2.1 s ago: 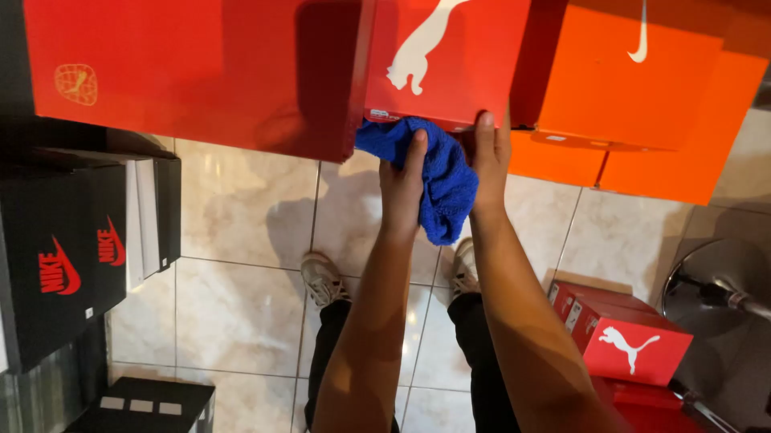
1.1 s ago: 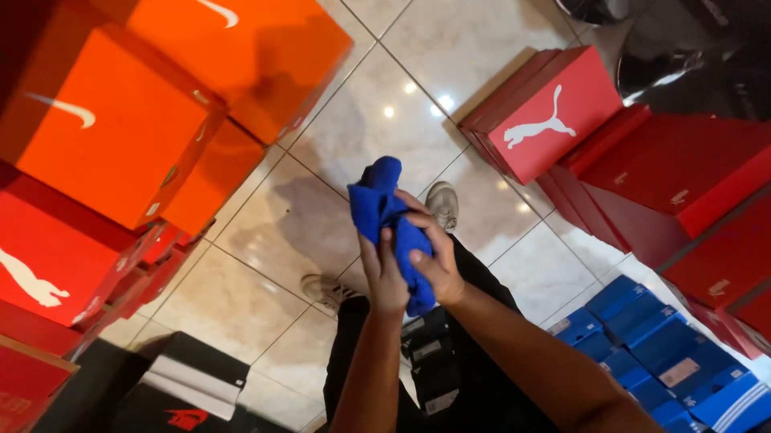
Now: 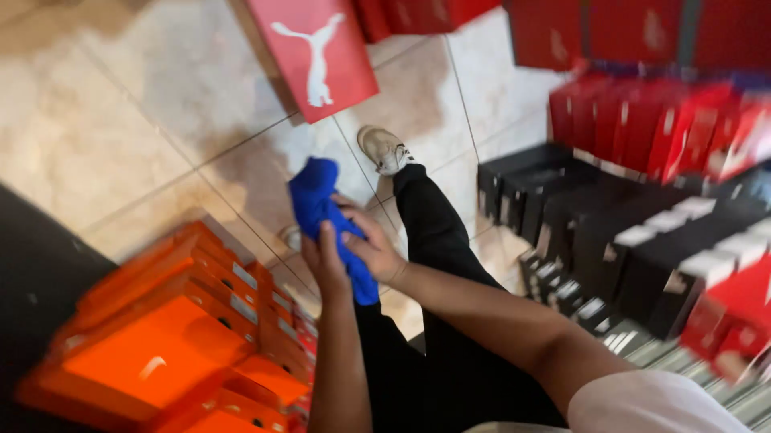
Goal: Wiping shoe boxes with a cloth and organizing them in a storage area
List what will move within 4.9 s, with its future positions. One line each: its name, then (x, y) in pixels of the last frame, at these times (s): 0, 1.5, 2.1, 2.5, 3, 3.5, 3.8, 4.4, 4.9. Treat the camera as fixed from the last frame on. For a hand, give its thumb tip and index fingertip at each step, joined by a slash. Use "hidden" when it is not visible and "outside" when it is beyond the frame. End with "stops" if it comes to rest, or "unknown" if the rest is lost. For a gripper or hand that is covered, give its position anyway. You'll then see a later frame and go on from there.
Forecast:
blue cloth: (328, 219) hidden (328, 31) (345, 84) (275, 63) (242, 18) outside (341, 112) (351, 90)
red Puma shoe box: (313, 51) (315, 63) (295, 71) (286, 63) (284, 54) (298, 55) (289, 65) stops
left hand: (326, 227)/(322, 217) (310, 78)/(268, 53) (292, 93)/(252, 78) (287, 86)/(245, 68) (276, 97)/(269, 83) (276, 91)/(248, 73) (273, 92)/(250, 76) (271, 88)/(249, 71) (288, 90)/(260, 84)

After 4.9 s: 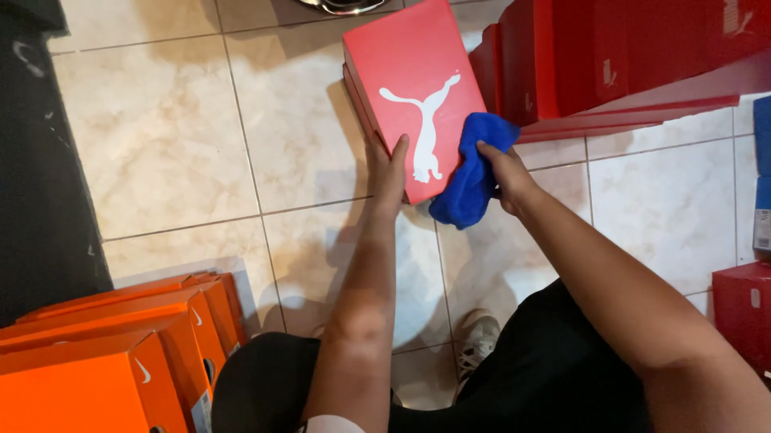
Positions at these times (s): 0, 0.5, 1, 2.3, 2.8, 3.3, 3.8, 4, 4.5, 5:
blue cloth: (472, 171) (473, 143) (493, 85) (411, 113) (514, 74) (599, 71) (336, 146) (306, 77) (308, 86) (335, 56)
red Puma shoe box: (417, 102) (398, 98) (403, 116) (426, 126) (424, 124) (449, 121) (397, 122) (389, 121) (385, 123) (395, 127)
left hand: (405, 134)/(371, 131) (398, 125)/(366, 117) (352, 157)/(366, 149) (410, 151)/(402, 110) (468, 214)/(477, 147) (453, 225)/(418, 200) (322, 199)/(267, 146) (304, 201)/(259, 141) (301, 202)/(261, 145) (308, 201)/(271, 140)
right hand: (476, 138)/(491, 141) (472, 132)/(481, 111) (494, 53)/(473, 52) (434, 128)/(472, 83) (545, 68)/(543, 54) (638, 50)/(658, 30) (325, 226)/(307, 184) (303, 134)/(294, 94) (307, 128)/(301, 94) (325, 107)/(324, 79)

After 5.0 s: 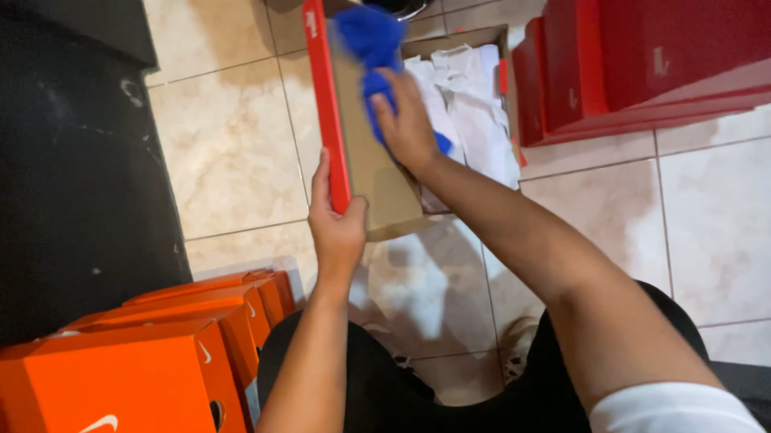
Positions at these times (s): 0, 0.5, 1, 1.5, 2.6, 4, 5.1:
blue cloth: (378, 63) (563, 186) (555, 195) (551, 197) (317, 188) (324, 144) (412, 110)
red Puma shoe box: (434, 126) (437, 130) (465, 129) (453, 117) (209, 171) (217, 244) (217, 244)
red Puma shoe box: (398, 101) (398, 101) (398, 101) (398, 101) (398, 101) (398, 101) (463, 101)
left hand: (353, 200)/(320, 145) (378, 189)/(349, 143) (445, 141)/(412, 139) (418, 145)/(390, 126) (253, 193)/(220, 214) (274, 153)/(250, 157) (445, 148)/(416, 138)
right hand: (370, 111)/(368, 85) (525, 141)/(541, 150) (512, 145)/(515, 131) (489, 163)/(482, 120) (255, 162)/(277, 140) (272, 145)/(281, 141) (366, 83)/(386, 79)

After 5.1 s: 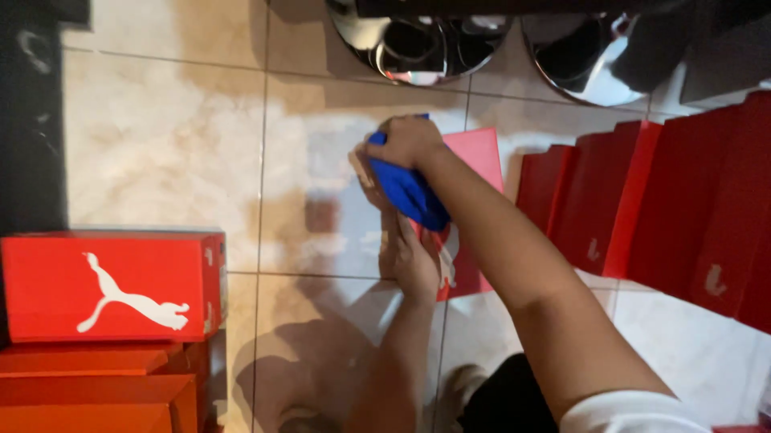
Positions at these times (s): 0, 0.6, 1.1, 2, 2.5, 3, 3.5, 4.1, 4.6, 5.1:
blue cloth: (405, 186) (479, 177) (458, 259) (447, 197) (408, 290) (447, 204) (477, 223) (343, 243) (330, 231) (380, 278)
red Puma shoe box: (464, 204) (454, 220) (420, 190) (422, 189) (427, 190) (427, 211) (439, 213) (393, 233) (384, 228) (394, 228)
left hand: (426, 232)/(399, 212) (422, 224)/(402, 202) (392, 208)/(368, 189) (392, 207)/(370, 187) (393, 206)/(370, 185) (395, 216)/(376, 191) (399, 210)/(380, 181) (302, 206)/(291, 169) (288, 206)/(273, 169) (307, 192)/(290, 155)
right hand: (363, 145)/(384, 143) (516, 124)/(522, 118) (499, 225)/(492, 215) (464, 202)/(456, 191) (399, 286)/(392, 282) (454, 195)/(454, 163) (510, 191)/(508, 183) (345, 270)/(335, 227) (338, 237)/(321, 215) (402, 274)/(395, 272)

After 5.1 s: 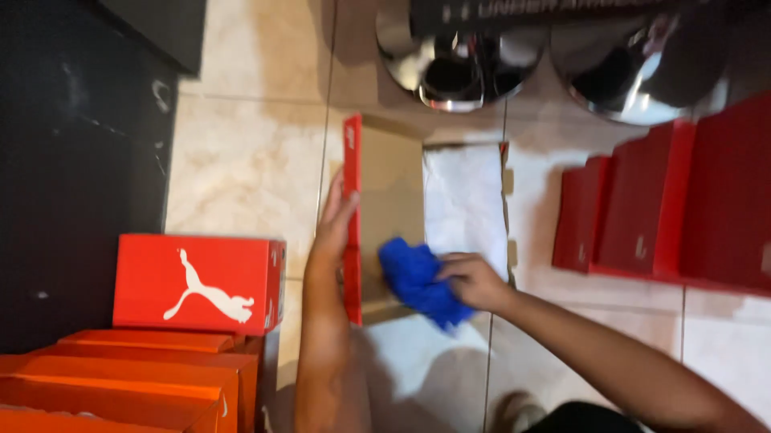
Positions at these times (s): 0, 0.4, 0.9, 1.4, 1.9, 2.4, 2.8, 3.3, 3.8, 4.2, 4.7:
blue cloth: (422, 281) (550, 293) (532, 300) (519, 296) (423, 289) (327, 259) (259, 311) (262, 308) (327, 221) (340, 156) hidden
red Puma shoe box: (434, 223) (471, 220) (467, 220) (449, 219) (335, 178) (219, 223) (192, 276) (191, 274) (180, 274) stops
left hand: (357, 191)/(344, 163) (437, 199)/(420, 175) (442, 215)/(419, 206) (421, 220)/(400, 202) (293, 219)/(274, 208) (330, 305)/(311, 288) (262, 310)/(278, 300) (237, 317)/(258, 305) (312, 221)/(309, 218) (360, 188)/(341, 196) unknown
right hand: (443, 278)/(436, 276) (526, 218)/(519, 225) (500, 257)/(525, 232) (480, 249)/(477, 226) (411, 224)/(413, 202) (280, 219)/(277, 205) (150, 314)/(206, 266) (175, 294)/(216, 254) (327, 204)/(329, 213) (377, 178)/(374, 190) unknown

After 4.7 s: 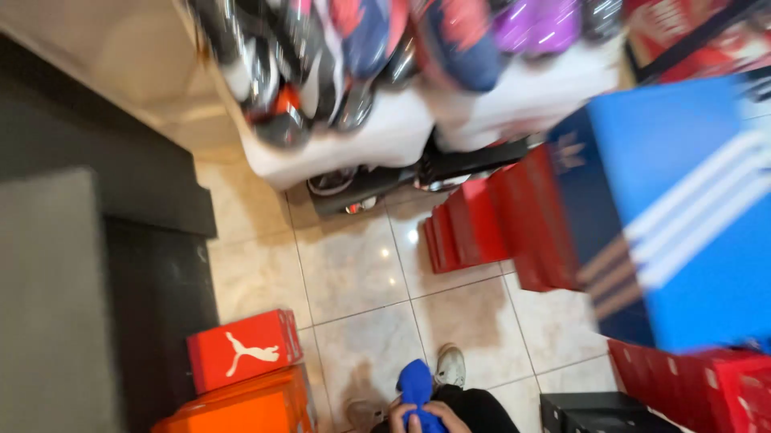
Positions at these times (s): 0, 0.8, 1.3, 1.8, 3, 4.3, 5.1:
blue cloth: (417, 395) outside (691, 80) (577, 83) (692, 302) outside outside
blue Adidas shoe box: (681, 210) (660, 184) (649, 203) (663, 181) (684, 166) (666, 165) (691, 154)
left hand: (415, 417)/(415, 406) (661, 146)/(566, 135) (630, 165)/(567, 123) (678, 130)/(598, 96) (701, 98)/(722, 59) (679, 100)/(702, 67) (641, 32)/outside
right hand: (425, 428)/(418, 403) (753, 232)/outside (673, 119)/(684, 93) (580, 62)/(581, 77) (667, 286)/(708, 284) (726, 167)/outside outside

